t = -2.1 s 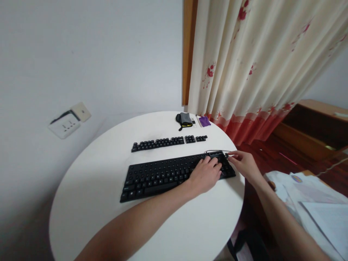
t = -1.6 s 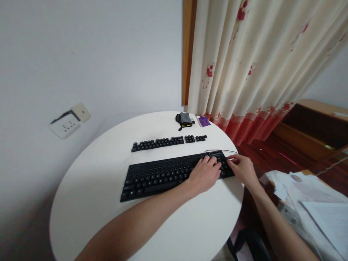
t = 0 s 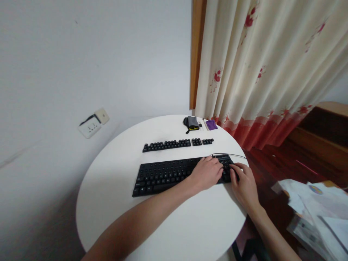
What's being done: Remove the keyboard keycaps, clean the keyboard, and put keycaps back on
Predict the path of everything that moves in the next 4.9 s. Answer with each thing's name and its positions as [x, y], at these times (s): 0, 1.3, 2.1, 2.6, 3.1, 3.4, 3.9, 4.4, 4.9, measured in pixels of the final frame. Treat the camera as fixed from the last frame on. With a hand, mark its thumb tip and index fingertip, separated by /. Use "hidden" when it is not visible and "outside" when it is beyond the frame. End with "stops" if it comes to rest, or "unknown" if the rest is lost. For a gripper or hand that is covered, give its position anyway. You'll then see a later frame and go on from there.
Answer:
black keyboard: [188, 173] [199, 174] [202, 174] stops
wide black keycap: [145, 150] [145, 150] [145, 150] [146, 153] [143, 157] [143, 162] [145, 174] [146, 177] [145, 180]
small black keycap: hidden [149, 151] [149, 151] [150, 152] [150, 157] [149, 160] [159, 170] [155, 175] [153, 180]
left hand: [224, 170]/[222, 168] [141, 184]/[143, 191] [142, 150]/[144, 149] [144, 154]/[147, 152] [143, 157]/[145, 157] [143, 162]/[144, 162] [145, 179]/[152, 174] [147, 182]/[152, 179] [147, 184]/[149, 179]
right hand: [231, 170]/[229, 165] [229, 172]/[233, 158] [219, 162]/[219, 154] [151, 155]/[149, 151] [149, 156]/[150, 158] [149, 161]/[148, 162] [160, 171]/[158, 171] [157, 176]/[155, 176] [155, 179]/[153, 180]

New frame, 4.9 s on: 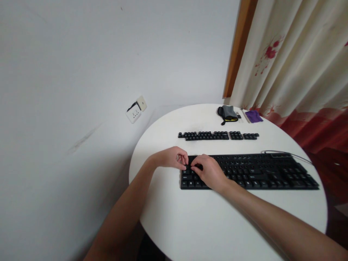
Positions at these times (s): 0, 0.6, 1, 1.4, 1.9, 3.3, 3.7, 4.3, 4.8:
small black keycap: hidden hidden hidden [187, 139] [187, 139] [187, 139] [188, 139] [190, 145] [191, 148]
small black keycap: hidden hidden hidden [190, 139] [190, 139] [190, 139] [191, 139] [193, 146] [195, 148]
left hand: [185, 170]/[186, 166] [186, 171]/[187, 167] [187, 168]/[187, 167] [187, 167]/[189, 159] [187, 168]/[193, 155] [187, 142]/[189, 140] [188, 142]/[192, 138] [190, 146]/[194, 145] [193, 147]/[194, 146]
right hand: [192, 167]/[190, 168] [193, 166]/[190, 169] [193, 167]/[190, 170] [192, 168]/[190, 171] [193, 169]/[192, 172] [203, 159]/[195, 160] [209, 152]/[202, 154] [212, 149]/[206, 150] [197, 152]/[194, 147]

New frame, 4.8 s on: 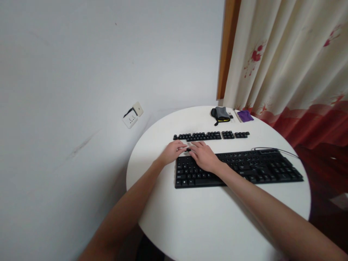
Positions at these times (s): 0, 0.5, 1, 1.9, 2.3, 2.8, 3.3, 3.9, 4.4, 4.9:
small black keycap: [185, 149] [185, 151] [188, 154] [189, 165] stops
small black keycap: [189, 149] [193, 151] [200, 149] [194, 165] stops
left hand: [187, 149]/[189, 147] [187, 152]/[189, 150] [189, 158]/[190, 154] [190, 170]/[190, 165] [190, 167]/[192, 165] [192, 169]/[190, 167] [190, 167]/[192, 166] [189, 167]/[191, 166] [191, 167]/[191, 166] [192, 169]/[189, 168]
right hand: [190, 153]/[188, 149] [193, 152]/[192, 156] [200, 151]/[197, 148] [197, 166]/[194, 166] stops

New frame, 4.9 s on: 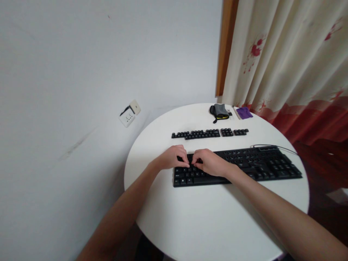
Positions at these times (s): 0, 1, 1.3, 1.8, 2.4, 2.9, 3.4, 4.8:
small black keycap: [186, 138] [186, 138] [186, 138] [186, 138] [186, 138] [186, 139] [186, 140] [196, 148]
small black keycap: [189, 138] [189, 138] [189, 138] [189, 138] [189, 138] [189, 139] [189, 139] [199, 148]
left hand: [191, 167]/[188, 167] [190, 167]/[184, 170] [190, 165]/[186, 168] [182, 141]/[186, 138] [188, 139]/[191, 137] [189, 141]/[190, 139] [189, 141]/[191, 138] [198, 152]/[201, 147]
right hand: [196, 164]/[193, 167] [201, 163]/[194, 167] [200, 163]/[193, 167] [202, 159]/[194, 162] [207, 150]/[200, 153] [207, 149]/[200, 152] [207, 149]/[200, 152] [201, 148]/[200, 149]

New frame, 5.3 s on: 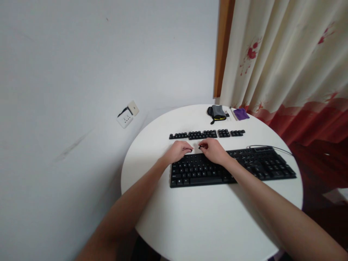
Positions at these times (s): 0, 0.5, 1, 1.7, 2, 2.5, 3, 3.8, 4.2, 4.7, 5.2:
black keyboard: [231, 166] [231, 166] [231, 166] [231, 166] [231, 166] [231, 166] [231, 166] [224, 167] [219, 167] stops
small black keycap: [191, 150] [195, 161] [195, 163] [194, 164] [194, 164] [194, 164] [194, 164] hidden hidden hidden hidden
small black keycap: [200, 147] [199, 161] [198, 163] [198, 164] [198, 164] [199, 164] [199, 164] hidden hidden hidden hidden
left hand: [191, 151]/[195, 151] [196, 167]/[198, 164] [196, 167]/[196, 164] [195, 163]/[198, 153] [196, 164]/[199, 156] [196, 164]/[198, 156] [196, 165]/[198, 156] [197, 188]/[203, 152] [193, 185]/[196, 152] [190, 146]/[190, 138] [192, 146]/[191, 137]
right hand: [201, 147]/[198, 146] [203, 162]/[199, 163] [202, 164]/[198, 165] [199, 162]/[197, 156] [198, 163]/[197, 155] [200, 164]/[198, 156] [200, 164]/[199, 157] [211, 143]/[206, 145] [207, 144]/[203, 146] [198, 148]/[196, 141] [194, 145]/[194, 136]

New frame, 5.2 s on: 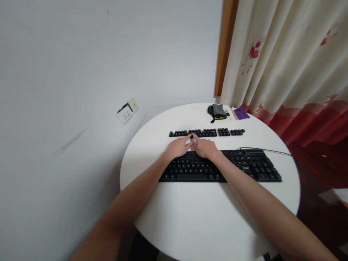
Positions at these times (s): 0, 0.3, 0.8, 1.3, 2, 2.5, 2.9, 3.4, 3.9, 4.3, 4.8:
small black keycap: [190, 136] [190, 139] [187, 144] [186, 148] [193, 157] [192, 159] stops
small black keycap: [193, 136] [193, 137] [193, 139] [197, 141] [197, 157] [195, 159] stops
left hand: [192, 144]/[191, 135] [189, 143]/[191, 137] [187, 146]/[189, 144] [187, 149]/[189, 149] [193, 161]/[194, 159] [192, 162]/[194, 161] [192, 163]/[194, 163] [184, 159]/[193, 164] [188, 161]/[191, 164] [188, 159]/[191, 165] [188, 145]/[193, 148]
right hand: [193, 143]/[193, 134] [195, 144]/[193, 137] [196, 144]/[193, 138] [197, 143]/[196, 143] [199, 158]/[197, 159] [198, 160]/[195, 162] [198, 162]/[195, 163] [196, 160]/[195, 156] [197, 160]/[196, 156] [197, 161]/[196, 156] [203, 146]/[200, 149]

